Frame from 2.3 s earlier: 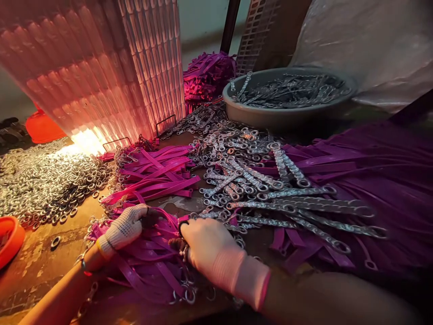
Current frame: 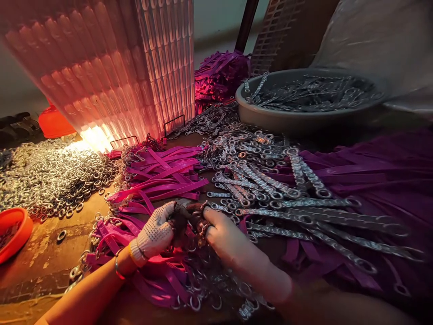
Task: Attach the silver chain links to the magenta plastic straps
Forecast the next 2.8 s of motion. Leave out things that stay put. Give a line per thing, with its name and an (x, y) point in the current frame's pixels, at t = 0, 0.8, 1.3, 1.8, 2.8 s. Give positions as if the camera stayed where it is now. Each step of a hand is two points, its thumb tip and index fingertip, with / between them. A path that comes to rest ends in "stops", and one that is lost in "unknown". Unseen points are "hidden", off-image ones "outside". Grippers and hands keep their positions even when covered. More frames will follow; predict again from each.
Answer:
silver chain link: (203, 227) (212, 219) (214, 218) (203, 210) (203, 216)
left hand: (187, 219)/(195, 214) (173, 211)/(176, 213) (183, 215)/(193, 210) (177, 212)/(186, 218) unknown
right hand: (193, 223)/(180, 212) (213, 221)/(195, 207) (218, 220)/(201, 215) (213, 217)/(198, 215) (211, 236)/(203, 234)

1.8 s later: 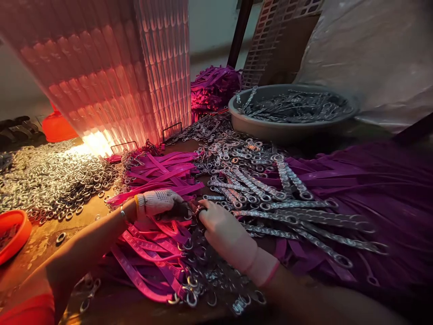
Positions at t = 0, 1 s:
right hand: (209, 218)/(195, 217) (207, 235)/(200, 234)

